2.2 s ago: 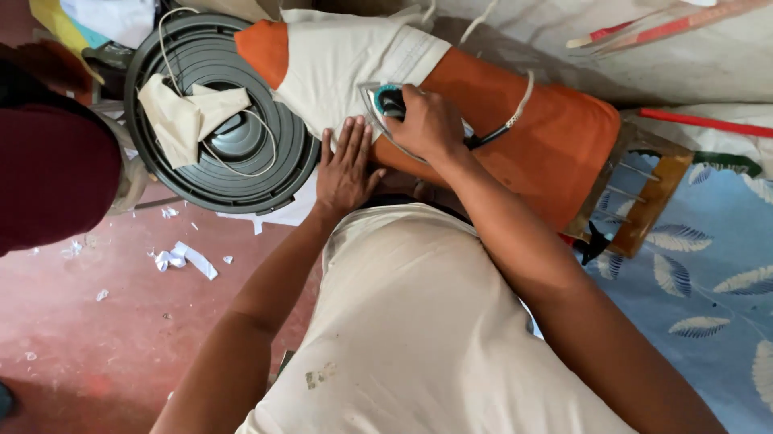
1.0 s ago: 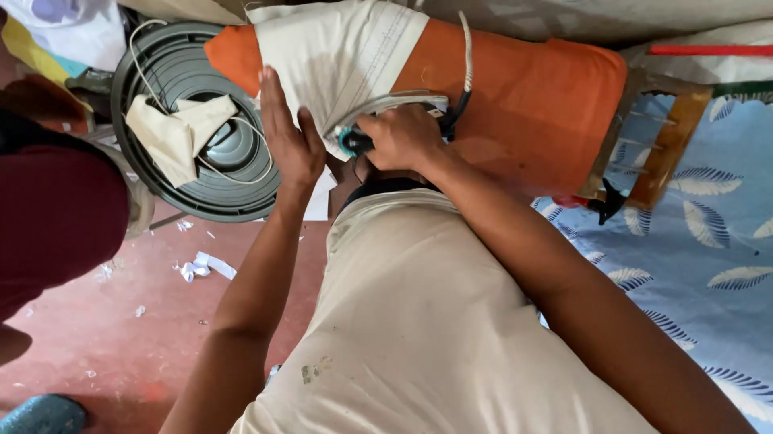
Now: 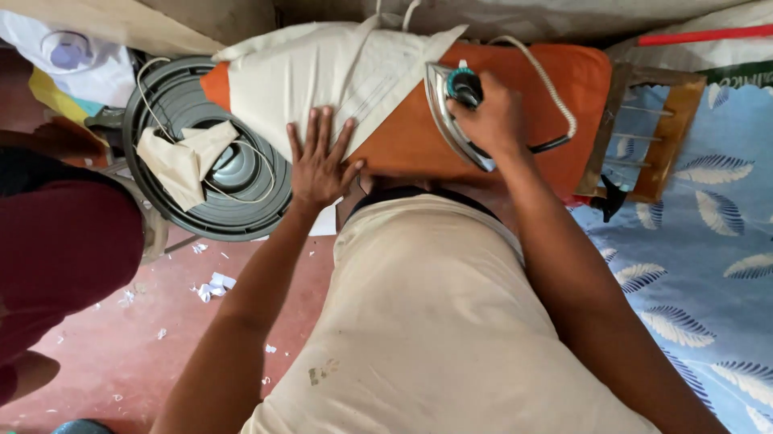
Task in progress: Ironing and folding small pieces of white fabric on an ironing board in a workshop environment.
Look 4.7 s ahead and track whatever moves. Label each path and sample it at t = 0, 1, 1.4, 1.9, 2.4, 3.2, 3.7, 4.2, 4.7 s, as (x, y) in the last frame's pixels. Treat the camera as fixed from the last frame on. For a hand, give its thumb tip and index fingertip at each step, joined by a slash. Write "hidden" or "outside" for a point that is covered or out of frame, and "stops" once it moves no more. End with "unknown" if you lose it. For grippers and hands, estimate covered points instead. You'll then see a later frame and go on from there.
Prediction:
black and teal clothes iron: (465, 115) (412, 75) (421, 84) (409, 95) (470, 95) (448, 129) (387, 132) (354, 131) (425, 125)
large white stitched garment: (324, 82) (314, 77) (314, 77) (314, 77) (322, 72) (328, 85) (330, 91) (329, 94) (333, 102)
left hand: (364, 162)/(351, 121) (360, 156)/(338, 118) (360, 167)/(341, 130) (355, 168)/(338, 130) (393, 115)/(379, 83) (332, 142)/(334, 102) (242, 141)/(255, 133) (221, 148)/(231, 144) (223, 143)/(231, 140)
right hand: (451, 102)/(476, 97) (394, 50)/(419, 33) (398, 80)/(413, 69) (383, 93)/(403, 79) (450, 77)/(475, 70) (425, 139)/(438, 121) (376, 143)/(378, 127) (337, 159)/(341, 125) (418, 141)/(420, 120)

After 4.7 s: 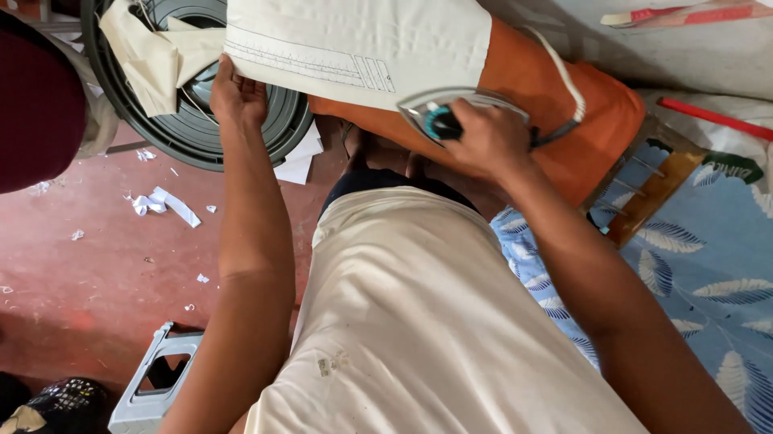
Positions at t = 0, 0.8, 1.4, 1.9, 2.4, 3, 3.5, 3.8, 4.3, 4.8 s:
black and teal clothes iron: (461, 121) (439, 113) (519, 152) (516, 142) (514, 146) (531, 134) (532, 131) (539, 131) (552, 150) (561, 149)
large white stitched garment: (356, 48) (363, 37) (275, 63) (65, 35) (271, 159) stops
small white fabric piece: (140, 63) (140, 63) (140, 63) (140, 63) (140, 63) (117, 75) (241, 99) (54, 105) (176, 73) (336, 122)
small white fabric piece: (196, 48) (196, 48) hidden hidden hidden hidden (200, 16) (133, 41) (316, 95) (451, 103)
left hand: (225, 56)/(234, 54) (222, 44)/(244, 43) outside outside (150, 117)/(141, 112) (115, 106)/(107, 115) (193, 73)/(189, 68) outside outside (337, 83)/(328, 81)
right hand: (448, 135)/(459, 114) (413, 134)/(432, 106) (505, 147)/(537, 137) (500, 136)/(533, 125) (495, 143)/(537, 117) (521, 113)/(562, 108) (529, 118)/(563, 109) (531, 125)/(572, 106) (563, 166)/(642, 133) (641, 252)/(688, 252)

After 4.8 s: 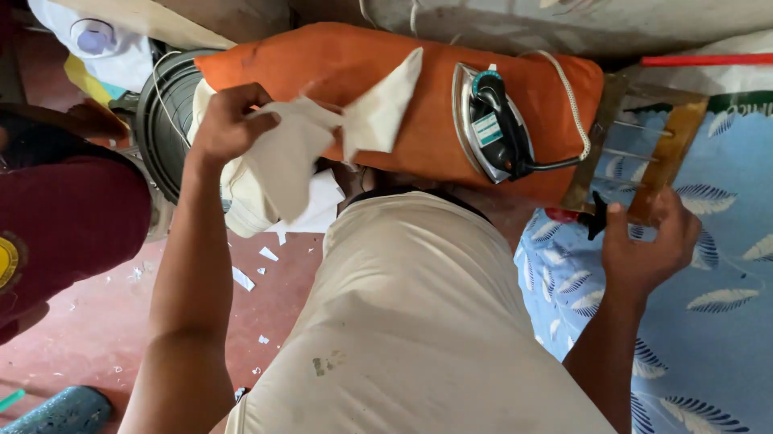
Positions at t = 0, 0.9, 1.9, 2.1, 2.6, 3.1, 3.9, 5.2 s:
black and teal clothes iron: (490, 124) (490, 124) (479, 125) (500, 152) (444, 147) (396, 89) (397, 94) (322, 102)
small white fabric piece: (287, 151) (215, 122) (264, 110) stops
small white fabric piece: (380, 111) (354, 103) (404, 62) (425, 70) (426, 80) stops
left hand: (272, 117)/(265, 118) (212, 122)/(217, 116) (405, 108)/(388, 52) (427, 131)/(410, 77) (341, 123)/(320, 94) (322, 106)/(304, 73) (321, 96)/(313, 64) (300, 112)/(281, 84)
right hand: (618, 203)/(665, 188) (401, 81)/(392, 73) (487, 121)/(506, 95) (507, 153)/(518, 116) (434, 141)/(452, 115) (380, 71)/(405, 55) (385, 89)/(407, 72) (314, 92)/(330, 72)

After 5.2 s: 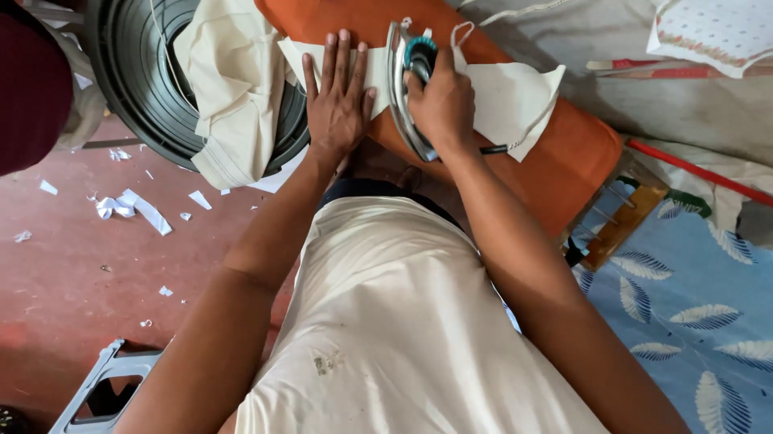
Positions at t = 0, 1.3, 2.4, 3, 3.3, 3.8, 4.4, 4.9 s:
black and teal clothes iron: (419, 90) (412, 93) (631, 226) (621, 224) stops
small white fabric piece: (356, 75) (356, 75) (356, 75) (356, 75) (356, 75) (356, 75) (364, 113) (357, 3)
small white fabric piece: (507, 102) (507, 102) (507, 102) (507, 102) (507, 102) (456, 156) (502, 217) (484, 148)
left hand: (376, 85)/(365, 44) (379, 88)/(366, 42) (494, 164)/(489, 144) (416, 117)/(411, 105) (422, 64)/(403, 74) (460, 126)/(425, 107) (409, 191)/(415, 161) (421, 50)/(408, 5)
right hand: (409, 73)/(434, 59) (410, 74)/(433, 66) (638, 210)/(659, 215) (640, 214)/(646, 217) (650, 199)/(688, 197) (446, 219)/(445, 202) (430, 157)/(401, 166) (507, 140)/(519, 127)

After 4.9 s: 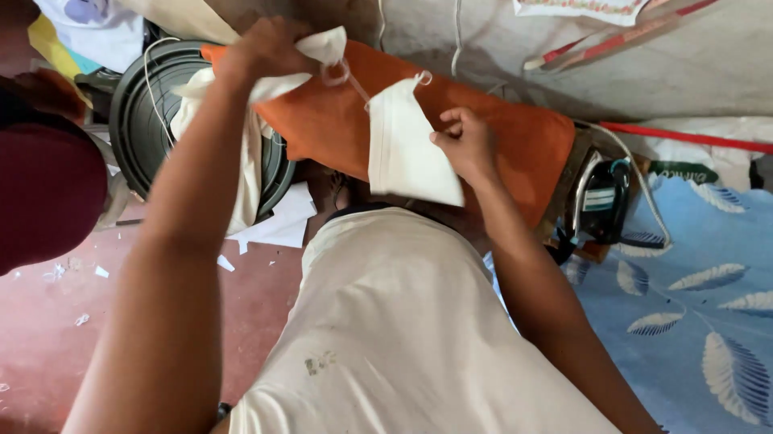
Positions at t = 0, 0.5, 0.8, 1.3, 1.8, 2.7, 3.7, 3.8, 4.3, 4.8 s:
small white fabric piece: (296, 63) (283, 76) stops
small white fabric piece: (408, 147) (406, 142) (406, 117) (407, 139) (410, 131) (416, 128) (410, 129) (410, 129) (410, 133) (409, 140)
left hand: (324, 76)/(310, 47) (384, 141)/(373, 141) (380, 92)/(376, 94) (382, 172)/(375, 170) (387, 156)/(385, 127) (402, 138)/(406, 111) (400, 159)/(411, 140) (400, 164)/(411, 145) (413, 162)/(423, 116) (415, 179)/(431, 123)
right hand: (433, 138)/(442, 124) (430, 152)/(436, 148) (437, 118)/(447, 113) (426, 174)/(432, 150) (412, 186)/(416, 157) (406, 204)/(414, 170) (411, 183)/(428, 150) (411, 188)/(426, 154) (417, 206)/(428, 182) (420, 178)/(436, 150)

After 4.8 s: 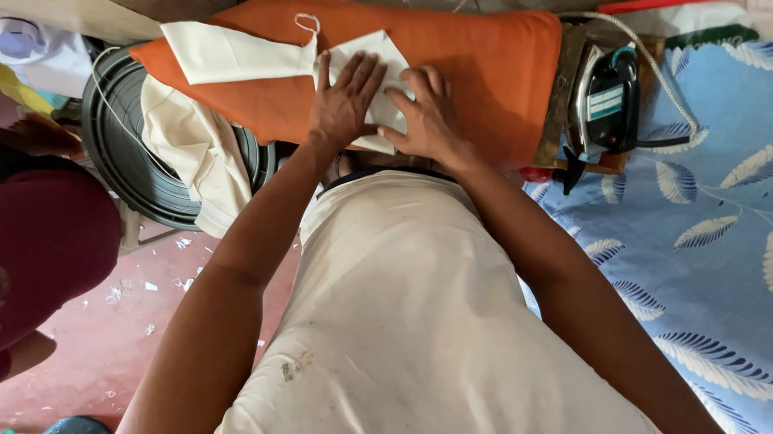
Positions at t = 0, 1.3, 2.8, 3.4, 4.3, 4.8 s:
black and teal clothes iron: (606, 101) (606, 101) (436, 107) (404, 96) (395, 91) (387, 96)
left hand: (383, 129)/(383, 61) (376, 136)/(374, 94) (382, 150)/(370, 99) (363, 154)/(348, 119) (348, 154)/(340, 122) (351, 160)/(341, 126)
right hand: (381, 127)/(388, 92) (439, 105)/(448, 81) (407, 110)/(408, 82) (375, 106)/(376, 77) (367, 105)/(381, 83) (362, 108)/(373, 89)

